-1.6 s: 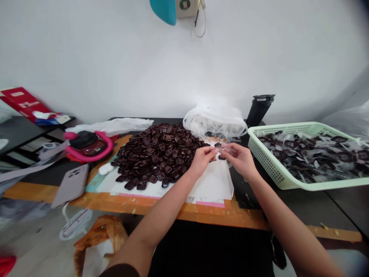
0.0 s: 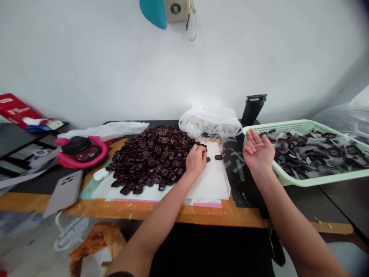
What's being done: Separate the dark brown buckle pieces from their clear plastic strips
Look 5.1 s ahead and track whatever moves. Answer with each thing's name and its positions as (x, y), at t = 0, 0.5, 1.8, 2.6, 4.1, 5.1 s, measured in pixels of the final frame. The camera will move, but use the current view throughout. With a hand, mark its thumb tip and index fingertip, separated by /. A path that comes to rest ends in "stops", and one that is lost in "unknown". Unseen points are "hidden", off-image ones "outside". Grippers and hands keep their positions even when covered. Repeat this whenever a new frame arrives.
dark brown buckle: (208, 159) (212, 153) (205, 156) hidden hidden hidden
dark brown buckle: (219, 157) (219, 157) (219, 157) (213, 161) (221, 155) (213, 148)
left hand: (206, 153)/(207, 152) (211, 156)/(212, 157) (233, 177)/(238, 170) (211, 162)/(216, 157) (221, 159)/(220, 153) (216, 153)/(212, 147)
right hand: (262, 132)/(253, 132) (227, 147)/(224, 140) (230, 146)/(229, 137) (223, 151)/(219, 144) (222, 156)/(225, 155) (219, 152)/(219, 154)

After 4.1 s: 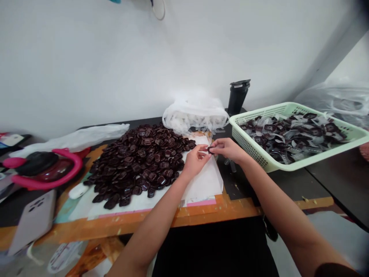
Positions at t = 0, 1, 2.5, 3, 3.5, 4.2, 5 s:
dark brown buckle: (210, 150) (200, 145) (206, 145) (205, 146) (202, 146) (201, 152) (202, 145)
left hand: (211, 155)/(209, 148) (204, 150)/(199, 143) (205, 150)/(205, 145) (205, 151)/(203, 148) (201, 148)/(202, 147) (198, 148)/(196, 148) (203, 148)/(200, 145)
right hand: (211, 151)/(214, 150) (207, 148)/(208, 150) (210, 146)/(212, 152) (208, 146)/(210, 152) (205, 147)/(207, 154) (202, 153)/(202, 153) (208, 145)/(209, 149)

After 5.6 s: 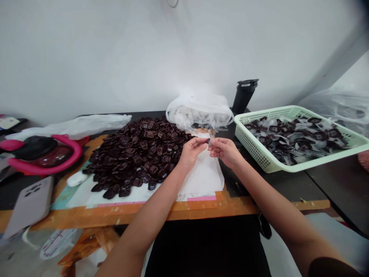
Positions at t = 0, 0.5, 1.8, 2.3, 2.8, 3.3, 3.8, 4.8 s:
dark brown buckle: hidden hidden (197, 147) (202, 151) (206, 141) (209, 142) (210, 142) (205, 149)
left hand: (208, 146)/(206, 141) (209, 146)/(206, 142) (197, 148)/(201, 146) (200, 154)/(201, 154) (206, 144)/(206, 139) (210, 147)/(210, 141) (209, 148)/(208, 143) (203, 144)/(202, 143)
right hand: (211, 141)/(211, 145) (211, 141)/(211, 145) (232, 128)/(223, 126) (215, 162)/(214, 162) (215, 140)/(218, 144) (215, 143)/(218, 147) (213, 141)/(215, 146) (206, 148)/(208, 148)

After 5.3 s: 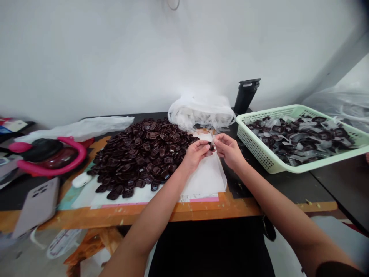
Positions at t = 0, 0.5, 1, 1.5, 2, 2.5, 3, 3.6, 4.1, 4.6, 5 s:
left hand: (211, 147)/(208, 143) (210, 145)/(208, 141) (211, 146)/(209, 144) (210, 146)/(209, 144) (207, 146)/(207, 147) (207, 144)/(207, 144) (207, 144)/(207, 143) (207, 144)/(207, 146) (201, 140)/(201, 145) (208, 143)/(204, 152) (198, 149)/(202, 145)
right hand: (215, 142)/(216, 143) (213, 143)/(215, 146) (211, 143)/(215, 147) (213, 141)/(213, 144) (211, 145)/(208, 142) (210, 145)/(211, 144) (210, 145)/(212, 147) (211, 147)/(210, 144) (210, 150)/(212, 149) (209, 150)/(217, 156) (233, 129)/(227, 127)

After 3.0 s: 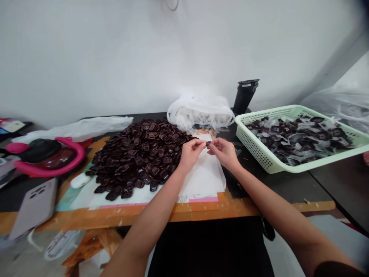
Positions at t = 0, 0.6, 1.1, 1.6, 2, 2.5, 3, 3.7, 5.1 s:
dark brown buckle: hidden hidden hidden hidden hidden (203, 152) (201, 152) (203, 146) (206, 144)
left hand: (206, 144)/(206, 143) (206, 144)/(206, 146) (200, 140)/(200, 145) (207, 143)/(203, 152) (198, 149)/(201, 145) (203, 155)/(205, 150) (203, 155)/(205, 149) (204, 143)/(199, 149) (207, 143)/(206, 143)
right hand: (209, 145)/(211, 147) (210, 147)/(209, 144) (209, 150)/(211, 149) (208, 150)/(216, 156) (232, 129)/(226, 127) (217, 146)/(214, 146) (216, 140)/(215, 136) (219, 137)/(212, 141) (210, 148)/(209, 147)

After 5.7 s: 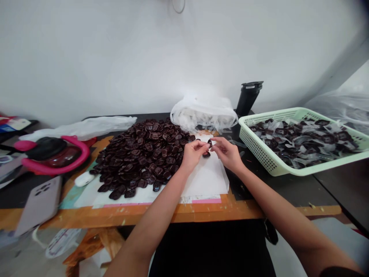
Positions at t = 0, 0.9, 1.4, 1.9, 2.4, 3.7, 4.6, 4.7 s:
dark brown buckle: (210, 143) (210, 146) (212, 148) (210, 147) (212, 150) (211, 145) (213, 148) (212, 149)
left hand: (211, 145)/(209, 147) (210, 146)/(211, 141) (212, 146)/(212, 143) (210, 144)/(209, 147) (213, 147)/(210, 150) (213, 148)/(211, 145) (202, 140)/(202, 145) (202, 140)/(202, 145)
right hand: (214, 148)/(211, 140) (211, 151)/(212, 151) (215, 144)/(216, 143) (214, 146)/(214, 145) (216, 144)/(217, 146) (213, 145)/(214, 150) (210, 152)/(217, 158) (210, 153)/(216, 158)

